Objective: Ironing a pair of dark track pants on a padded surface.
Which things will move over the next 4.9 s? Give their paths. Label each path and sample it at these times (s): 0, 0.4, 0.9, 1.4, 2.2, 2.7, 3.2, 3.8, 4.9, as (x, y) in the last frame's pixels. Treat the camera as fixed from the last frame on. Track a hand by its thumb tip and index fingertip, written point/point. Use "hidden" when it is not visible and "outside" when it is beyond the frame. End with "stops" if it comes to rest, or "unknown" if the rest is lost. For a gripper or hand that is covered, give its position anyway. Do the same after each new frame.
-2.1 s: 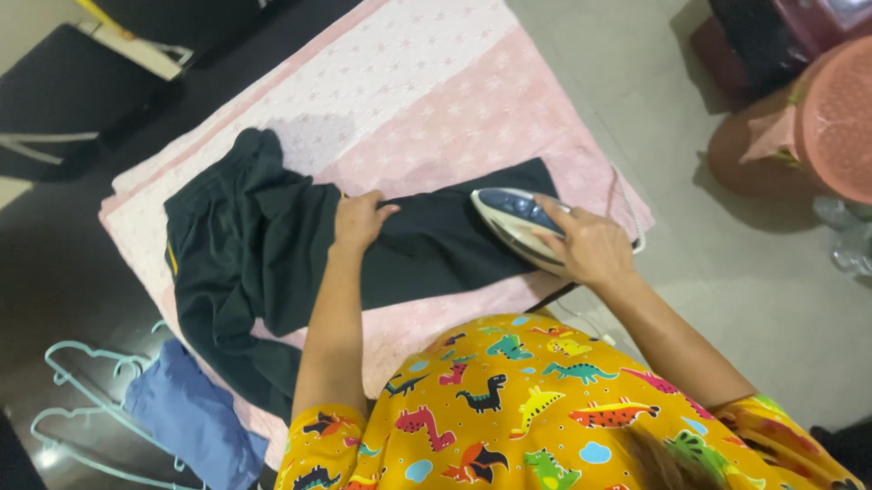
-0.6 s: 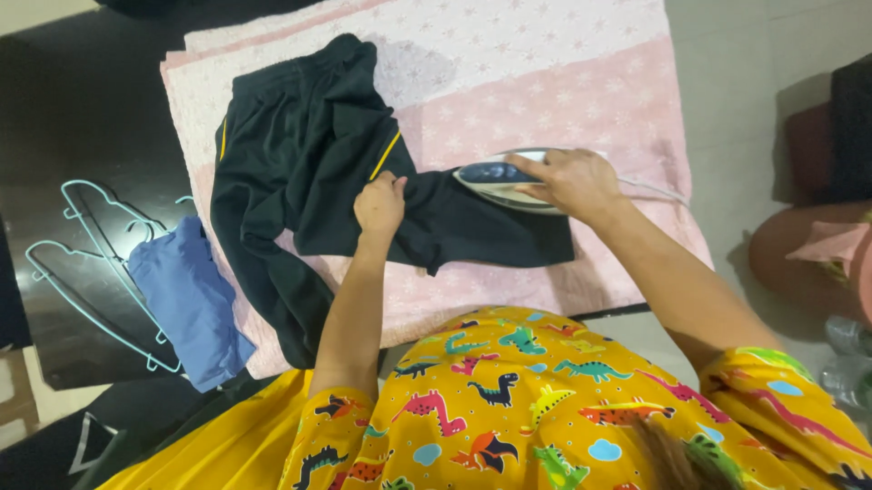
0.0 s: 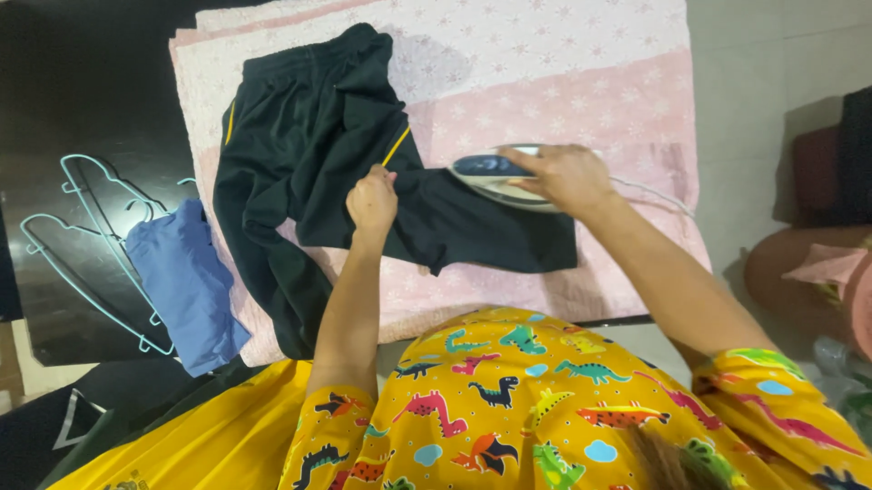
white and blue steam iron: (512, 177) (522, 176) (508, 202) (497, 200) (507, 207) (508, 219) (494, 195) (494, 205) (557, 211)
left hand: (393, 172)/(385, 178) (394, 169)/(385, 176) (403, 193)/(379, 174) (455, 269)/(404, 214) (421, 240)/(427, 230) (372, 254)/(377, 250) (418, 194)/(409, 152) (406, 160)/(394, 151) (485, 205)/(469, 158)
right hand: (509, 187)/(502, 153) (525, 184)/(516, 149) (503, 206)/(503, 169) (493, 200)/(498, 165) (509, 204)/(519, 167) (509, 220)/(523, 181) (495, 192)/(511, 155) (492, 207)/(507, 171) (558, 216)/(583, 182)

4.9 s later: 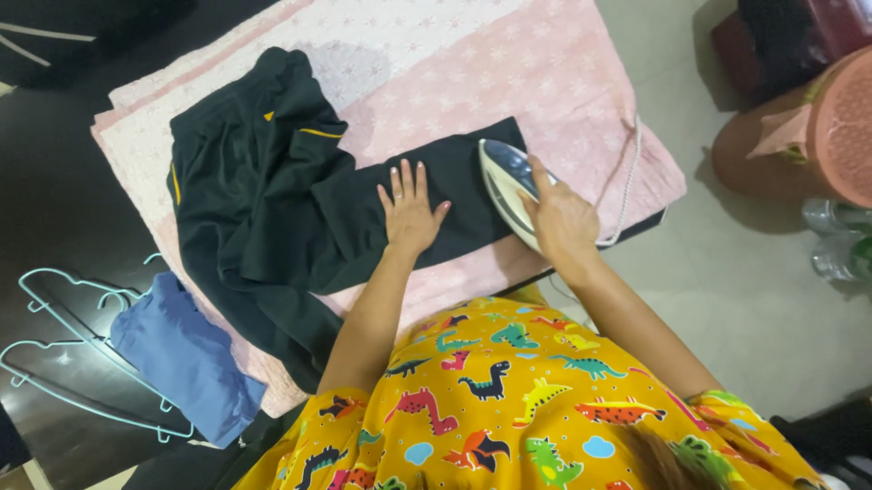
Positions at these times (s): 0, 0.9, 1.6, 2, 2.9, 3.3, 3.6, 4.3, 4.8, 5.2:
white and blue steam iron: (516, 191) (514, 157) (480, 179) (421, 180) (411, 237) (430, 249) (416, 261) (389, 257) (427, 267) (394, 279)
dark track pants with yellow piping: (300, 207) (300, 207) (300, 207) (300, 207) (296, 225) (305, 228) (293, 239) (295, 223) stops
left hand: (448, 204)/(417, 163) (453, 267)/(426, 217) (402, 279)/(408, 253) (401, 281)/(400, 256) (344, 269)/(307, 295) (341, 298)/(300, 292) (340, 266)/(316, 255) (304, 259)/(303, 253) (314, 286)/(311, 271) (313, 278)/(305, 267)
right hand: (519, 195)/(532, 155) (515, 153)/(528, 112) (480, 185)/(466, 152) (409, 186)/(391, 153) (405, 253)/(379, 225) (427, 262)/(401, 236) (418, 275)/(389, 252) (383, 272)/(356, 249) (429, 284)/(399, 259) (391, 299)/(362, 278)

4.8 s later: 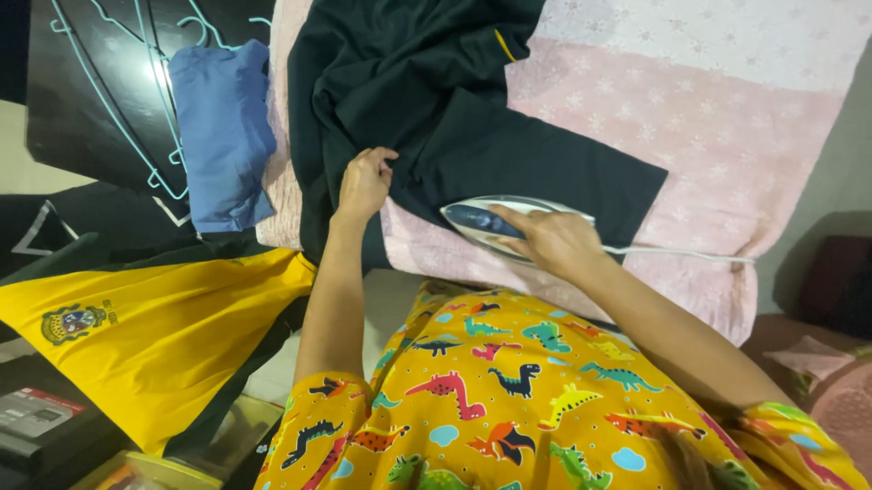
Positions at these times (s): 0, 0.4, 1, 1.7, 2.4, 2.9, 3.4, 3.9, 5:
white and blue steam iron: (511, 230) (503, 228) (706, 251) (790, 210) (698, 178) (688, 169) (616, 113) (696, 136) (804, 173)
left hand: (385, 170)/(393, 155) (391, 163)/(394, 148) (467, 193)/(472, 161) (469, 194)/(471, 161) (478, 190)/(482, 154) (448, 138)/(446, 104) (442, 139)/(440, 106) (485, 144)/(485, 105) (520, 136)/(510, 131)
right hand: (501, 245)/(492, 205) (458, 233)/(448, 196) (542, 251)/(540, 213) (655, 195)/(689, 165) (618, 173)/(652, 143) (588, 200)/(598, 160) (524, 139)/(535, 100) (591, 145)/(615, 109) (650, 177)/(686, 147)

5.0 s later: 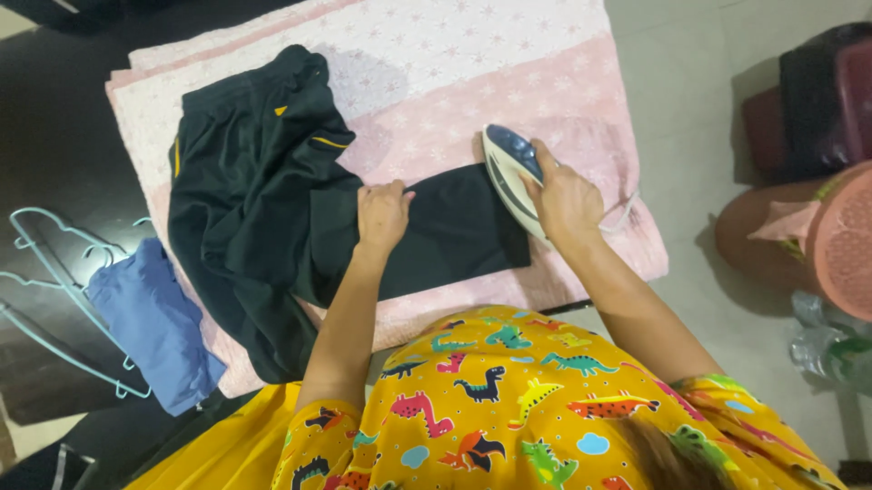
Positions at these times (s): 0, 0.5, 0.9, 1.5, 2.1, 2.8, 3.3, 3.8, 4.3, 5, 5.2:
white and blue steam iron: (519, 180) (463, 109) (408, 75) (439, 94) (488, 76) stops
dark track pants with yellow piping: (302, 207) (279, 210) (246, 199) (252, 201) (237, 209) (259, 157) (314, 141) (343, 139) (354, 139) (388, 146) (383, 143)
left hand: (412, 193)/(402, 194) (391, 210)/(383, 208) (275, 225)/(269, 224) (307, 231)/(281, 220) (375, 197)/(372, 185) (309, 253)/(290, 221) (362, 218)/(361, 197) (321, 248)/(279, 232) (309, 243)/(291, 238) (397, 278)/(410, 262) (395, 233)/(397, 203)
right hand: (523, 179)/(537, 142) (474, 95)/(493, 62) (436, 54)/(440, 50) (474, 102)/(489, 98) (384, 242)/(392, 223) (350, 51)/outside (396, 179)/(401, 170) (428, 103)/(455, 50) (384, 243)/(403, 224) (483, 188)/(480, 170) (406, 230)/(401, 197)

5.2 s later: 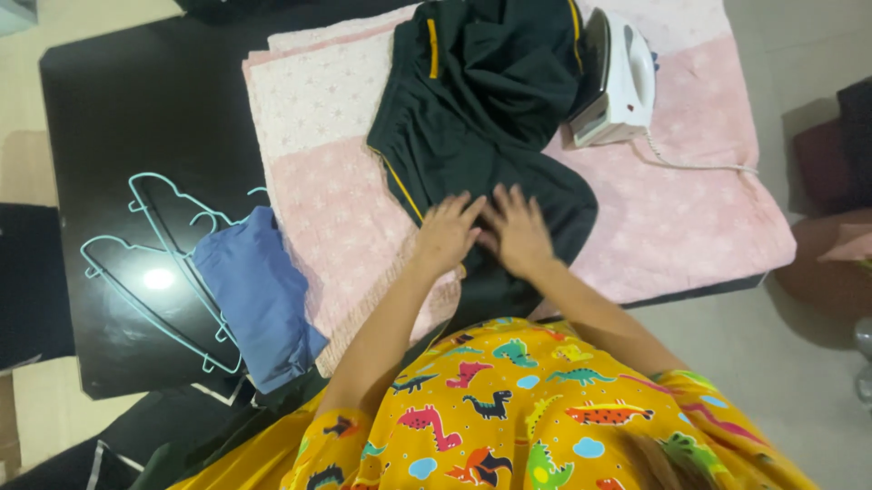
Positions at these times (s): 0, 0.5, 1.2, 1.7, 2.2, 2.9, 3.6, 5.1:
dark track pants with yellow piping: (480, 143) (464, 134) (472, 138) (481, 140) (482, 138) (488, 144) (470, 168) (450, 169)
left hand: (477, 234)/(479, 204) (408, 176)/(391, 142) (376, 163)/(380, 133) (390, 204)/(387, 179) (458, 231)/(453, 179) (452, 247)/(474, 226) (412, 254)/(431, 229) (475, 145)/(470, 130)
right hand: (489, 232)/(485, 198) (514, 289)/(485, 259) (589, 257)/(568, 223) (617, 159)/(615, 142) (513, 273)/(509, 253) (734, 196)/(732, 199) (563, 271)/(551, 250) (502, 243)/(498, 210)

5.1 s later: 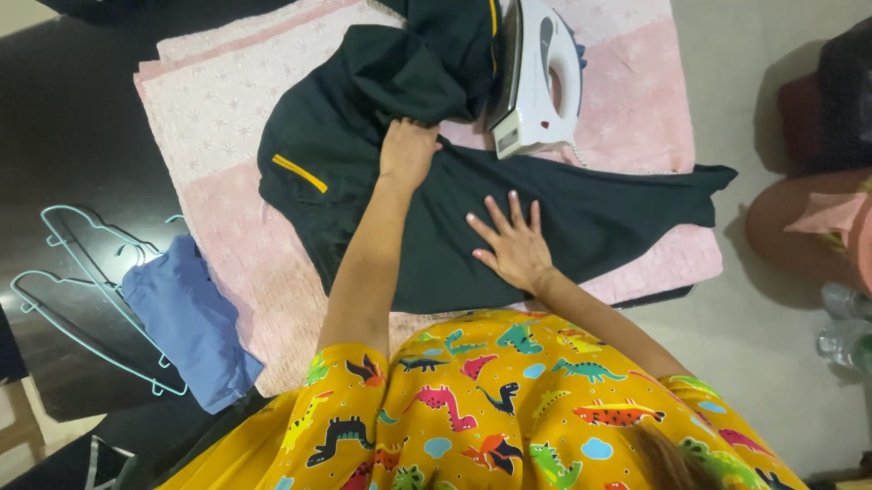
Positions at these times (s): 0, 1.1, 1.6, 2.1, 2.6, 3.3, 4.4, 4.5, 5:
dark track pants with yellow piping: (416, 177) (436, 169) (440, 159) (449, 160) (440, 159) (428, 167) (404, 182) (405, 183) (400, 172)
left hand: (441, 149)/(435, 132) (343, 228)/(303, 214) (347, 222)/(296, 209) (352, 222)/(317, 214) (342, 226)/(301, 218) (420, 254)/(414, 215) (420, 165)/(431, 158) (427, 165)/(433, 153) (452, 267)/(471, 239)
right hand: (476, 255)/(470, 220) (437, 267)/(422, 234) (412, 278)/(394, 245) (422, 272)/(403, 239) (424, 270)/(410, 236) (449, 261)/(443, 226) (528, 298)/(518, 255) (535, 289)/(520, 254) (516, 233)/(519, 210)

